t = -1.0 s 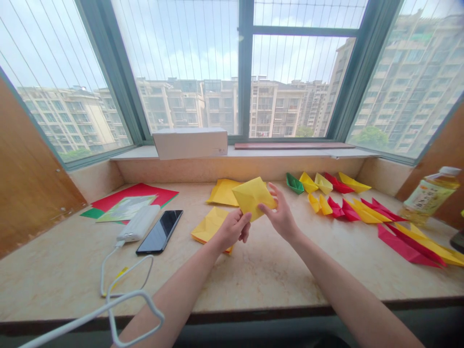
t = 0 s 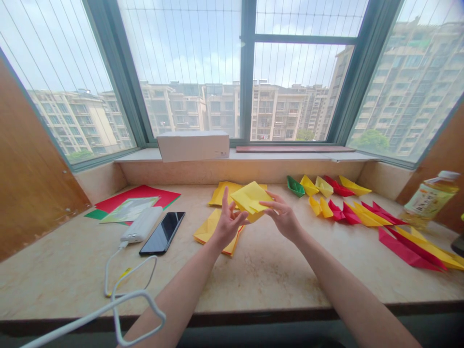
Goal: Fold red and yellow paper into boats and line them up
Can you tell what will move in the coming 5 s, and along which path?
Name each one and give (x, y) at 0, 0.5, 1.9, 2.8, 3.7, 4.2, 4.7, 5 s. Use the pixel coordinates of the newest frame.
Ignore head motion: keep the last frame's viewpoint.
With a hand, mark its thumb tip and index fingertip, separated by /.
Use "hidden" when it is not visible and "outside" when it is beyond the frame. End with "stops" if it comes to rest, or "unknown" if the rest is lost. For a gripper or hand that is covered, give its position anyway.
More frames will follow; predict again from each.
yellow folded paper boat: (252, 199) (258, 208) (248, 198) (247, 197) (250, 198) (251, 199) (249, 200) (246, 212)
left hand: (247, 211)/(230, 189) (247, 211)/(249, 212) (248, 213)/(241, 195) (248, 216)/(231, 191) (250, 218)/(239, 195) (252, 218)/(242, 196) (249, 215)/(234, 190) (241, 206)/(236, 197)
right hand: (264, 210)/(259, 204) (268, 206)/(267, 208) (268, 205)/(265, 187) (263, 209)/(266, 187) (267, 200)/(261, 201) (264, 203)/(261, 211) (257, 215)/(256, 201) (258, 220)/(254, 216)

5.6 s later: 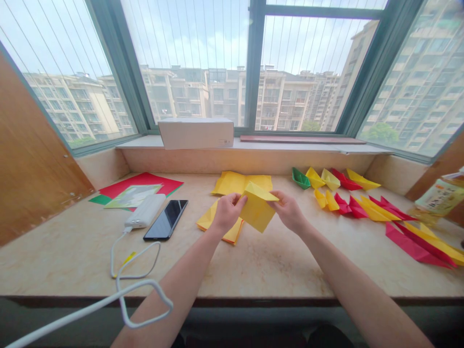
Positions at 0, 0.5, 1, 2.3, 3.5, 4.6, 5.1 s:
yellow folded paper boat: (258, 206) (255, 208) (256, 206) (255, 212) (255, 216) (250, 195) (253, 196)
left hand: (248, 198)/(247, 204) (248, 198)/(249, 201) (246, 197)/(243, 208) (249, 202)/(250, 190) (251, 201)/(251, 203) (241, 193)/(237, 181) (245, 199)/(247, 194)
right hand: (267, 201)/(264, 198) (263, 203)/(256, 197) (263, 200)/(257, 200) (262, 202)/(260, 211) (259, 209)/(256, 194) (261, 213)/(254, 201) (269, 202)/(262, 200)

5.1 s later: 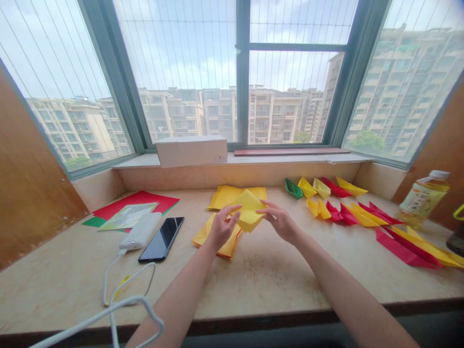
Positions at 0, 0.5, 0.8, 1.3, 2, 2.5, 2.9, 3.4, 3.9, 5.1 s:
yellow folded paper boat: (248, 210) (254, 216) (254, 216) (254, 213) (253, 206) (255, 209) (254, 213) (252, 214) (257, 210) (258, 209)
left hand: (240, 213)/(243, 208) (242, 215)/(245, 211) (242, 213)/(244, 212) (242, 212)/(243, 216) (241, 212)/(240, 219) (246, 217)/(246, 220) (249, 221)/(249, 212) (249, 218)/(253, 219) (251, 220)/(256, 231) (249, 219)/(247, 201)
right hand: (263, 215)/(257, 213) (266, 207)/(267, 203) (266, 206)/(268, 198) (267, 204)/(263, 206) (269, 204)/(267, 210) (269, 205)/(269, 200) (265, 208)/(261, 208) (262, 210)/(257, 204) (268, 206)/(261, 206) (258, 212)/(254, 211)

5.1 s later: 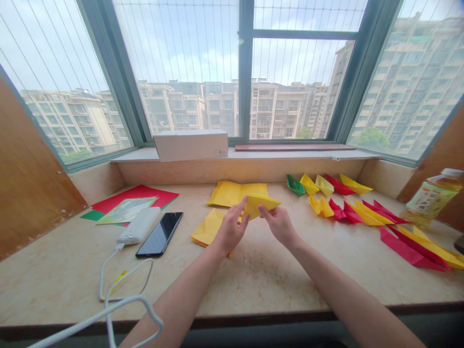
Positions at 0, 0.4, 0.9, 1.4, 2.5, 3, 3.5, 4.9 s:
yellow folded paper boat: (258, 206) (252, 209) (251, 209) (249, 209) (250, 208) (250, 209) (251, 216) (252, 203)
left hand: (249, 216)/(247, 198) (255, 221)/(250, 202) (249, 212)/(251, 201) (245, 213)/(251, 207) (257, 219)/(258, 215) (258, 221)/(262, 216) (259, 223)/(262, 224) (254, 216)/(239, 195)
right hand: (258, 208)/(255, 208) (251, 218)/(247, 210) (263, 210)/(255, 201) (263, 215)/(254, 203) (258, 210)/(254, 199) (261, 208)/(253, 215) (261, 210)/(258, 229) (258, 208)/(253, 212)

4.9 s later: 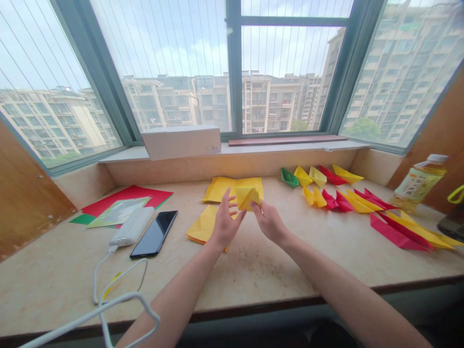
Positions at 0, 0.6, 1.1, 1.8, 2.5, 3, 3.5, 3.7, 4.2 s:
yellow folded paper boat: (246, 198) (241, 204) (243, 206) (249, 222) (251, 209) (251, 206) (255, 206) (256, 205) (260, 205)
left hand: (248, 210)/(232, 190) (236, 202)/(251, 210) (244, 208)/(239, 201) (248, 214)/(247, 205) (238, 204)/(234, 201) (237, 205)/(230, 200) (238, 206)/(236, 200) (242, 209)/(236, 204) (243, 212)/(238, 212)
right hand: (252, 202)/(247, 207) (252, 203)/(251, 191) (249, 208)/(247, 200) (248, 208)/(246, 209) (264, 192)/(258, 194) (272, 191)/(268, 188) (277, 191)/(273, 189) (279, 189)/(275, 188) (287, 186)/(282, 185)

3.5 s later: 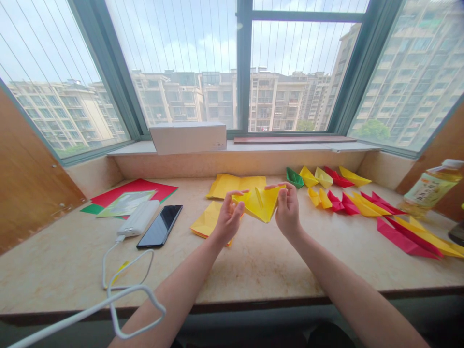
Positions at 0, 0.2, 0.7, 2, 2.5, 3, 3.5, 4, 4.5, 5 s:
yellow folded paper boat: (260, 204) (262, 203) (265, 203) (247, 193) (246, 197) (246, 197) (244, 195) (242, 203) (238, 208) (235, 208)
left hand: (243, 203)/(241, 197) (247, 206)/(241, 201) (248, 209)/(242, 209) (235, 200)/(231, 195) (236, 202)/(232, 196) (251, 213)/(243, 189) (250, 205)/(241, 189) (247, 207)/(255, 201) (238, 200)/(248, 194) (226, 193)/(233, 187)
right hand: (283, 189)/(279, 187) (285, 188)/(281, 186) (294, 185)/(288, 184) (257, 208)/(249, 203) (255, 209)/(254, 210) (253, 210)/(252, 213) (252, 206)/(257, 199) (252, 208)/(255, 218) (246, 215)/(245, 220) (244, 217)/(246, 226)

